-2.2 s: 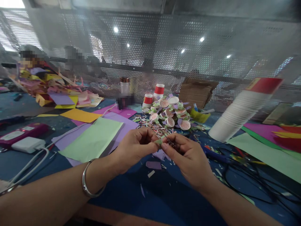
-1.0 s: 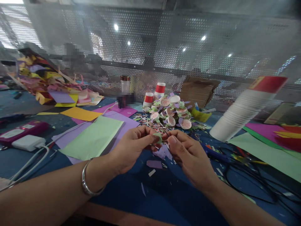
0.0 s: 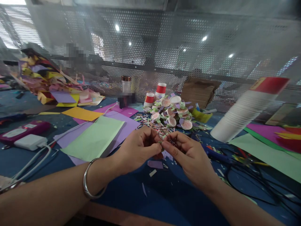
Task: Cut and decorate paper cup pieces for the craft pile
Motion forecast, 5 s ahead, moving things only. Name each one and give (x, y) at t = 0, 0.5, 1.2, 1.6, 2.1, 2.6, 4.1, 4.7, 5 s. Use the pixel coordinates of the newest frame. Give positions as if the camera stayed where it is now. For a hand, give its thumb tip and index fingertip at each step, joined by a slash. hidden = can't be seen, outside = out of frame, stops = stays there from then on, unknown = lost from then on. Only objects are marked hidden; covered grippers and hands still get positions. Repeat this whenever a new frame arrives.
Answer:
small light green paper piece: (162, 139) (166, 146) (163, 137) (164, 137) (163, 138) (159, 132) (161, 135) (159, 145) (161, 150)
black thread snips: (171, 141) (177, 136) (176, 137) (176, 138) (175, 140) (167, 137) hidden (171, 141) (170, 137)
left hand: (166, 147)/(160, 144) (166, 149)/(163, 145) (169, 143)/(153, 139) (167, 141)/(160, 140) (168, 142)/(160, 143) (165, 132)/(155, 135) (164, 135)/(155, 138) (163, 150)/(157, 146) (164, 145)/(160, 145)
right hand: (162, 141)/(163, 144) (167, 141)/(169, 147) (167, 139)/(165, 140) (166, 139)/(165, 142) (164, 140)/(164, 144) (166, 138)/(163, 143) (165, 138)/(168, 151) (161, 142)/(161, 143) (161, 144)/(162, 144)

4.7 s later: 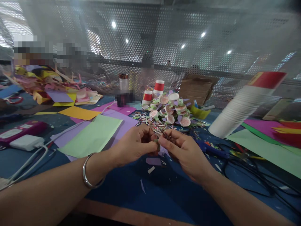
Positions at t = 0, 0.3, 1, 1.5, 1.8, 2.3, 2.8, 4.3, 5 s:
small light green paper piece: (157, 143) (159, 147) (163, 146) (160, 134) (160, 135) (158, 137) (157, 137) (157, 131) (157, 131)
black thread snips: (168, 138) (167, 134) (171, 134) (173, 134) (171, 135) (169, 137) hidden hidden hidden
left hand: (161, 147)/(154, 143) (161, 143)/(158, 142) (164, 147)/(157, 142) (163, 137)/(156, 133) (161, 137)/(157, 130) (161, 135)/(156, 138) (161, 133)/(153, 135) (157, 129)/(152, 131) (159, 129)/(154, 131)
right hand: (158, 139)/(158, 140) (158, 141)/(160, 142) (160, 141)/(162, 141) (162, 135)/(163, 138) (161, 136)/(161, 139) (161, 138)/(159, 141) (162, 134)/(161, 139) (161, 136)/(159, 146) (163, 136)/(165, 149)

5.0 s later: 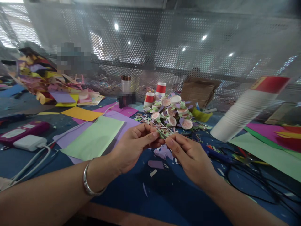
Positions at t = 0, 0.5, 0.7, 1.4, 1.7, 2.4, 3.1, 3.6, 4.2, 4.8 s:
small light green paper piece: (160, 134) (161, 136) (161, 136) (160, 137) (160, 136) (161, 137) (149, 147) (145, 155) (155, 147) (162, 151)
black thread snips: hidden hidden hidden hidden hidden hidden (163, 160) (163, 171) (161, 169) (161, 169)
left hand: (162, 131)/(157, 134) (162, 133)/(157, 137) (161, 133)/(157, 136) (162, 132)/(157, 137) (162, 132)/(157, 138) (163, 132)/(159, 138) (151, 145)/(151, 148) (146, 153)/(148, 157) (161, 144)/(154, 146) (167, 148)/(161, 153)
right hand: (166, 139)/(167, 152) (165, 139)/(169, 153) (165, 137)/(171, 153) (164, 138)/(166, 152) (163, 138)/(166, 153) (167, 133)/(171, 149) (157, 164)/(165, 170) (159, 181)/(155, 171) (163, 175)/(165, 174) (169, 154)/(165, 158)

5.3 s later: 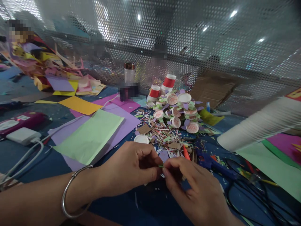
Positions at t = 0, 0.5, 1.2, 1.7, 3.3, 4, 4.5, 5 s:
small light green paper piece: (161, 166) hidden hidden hidden (163, 164) (163, 161) (161, 159) (158, 152)
left hand: (162, 174)/(159, 172) (156, 175)/(157, 176) (156, 172)/(153, 184) (155, 169)/(151, 180) (164, 173)/(160, 174) (171, 158)/(159, 172) (166, 151)/(158, 165) (158, 150)/(155, 159)

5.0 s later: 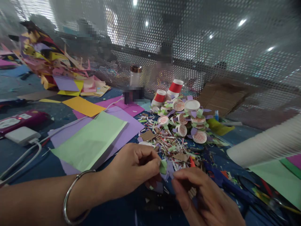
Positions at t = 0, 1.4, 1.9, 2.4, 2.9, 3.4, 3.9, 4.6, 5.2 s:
small light green paper piece: (163, 166) (149, 178) (149, 178) (149, 178) (149, 178) (149, 178) (149, 178) hidden hidden
white paper cup base: (146, 144) (146, 144) (144, 150) (164, 170) (162, 177) (161, 155) (161, 154) (163, 163) (164, 164)
left hand: (164, 164)/(159, 174) (143, 163)/(131, 171) (146, 160)/(144, 147) (159, 170)/(170, 158) (156, 173)/(167, 158) (166, 162)/(162, 148) (163, 157)/(163, 150) (168, 167)/(168, 155) (174, 176)/(163, 136)
right hand: (176, 182)/(174, 179) (175, 171)/(173, 174) (186, 161)/(185, 163) (172, 165)/(170, 169) (169, 164)/(168, 170) (170, 165)/(172, 175) (172, 163)/(172, 175) (174, 167)/(171, 174) (169, 173)/(170, 177)

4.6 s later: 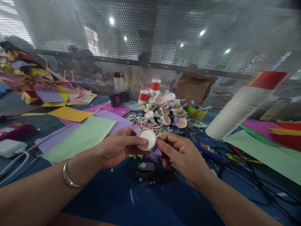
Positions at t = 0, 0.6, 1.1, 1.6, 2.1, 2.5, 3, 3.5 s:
left hand: (151, 141)/(150, 134) (155, 145)/(146, 121) (155, 145)/(154, 131) (153, 146)/(152, 131) (148, 150)/(152, 134) (149, 150)/(153, 134) (148, 149)/(152, 130) (140, 155)/(162, 133)
right hand: (155, 140)/(156, 150) (152, 145)/(155, 150) (150, 147)/(155, 153) (151, 146)/(156, 156) (152, 146)/(154, 157) (152, 147)/(155, 158) (152, 146)/(151, 154) (147, 155)/(147, 160)

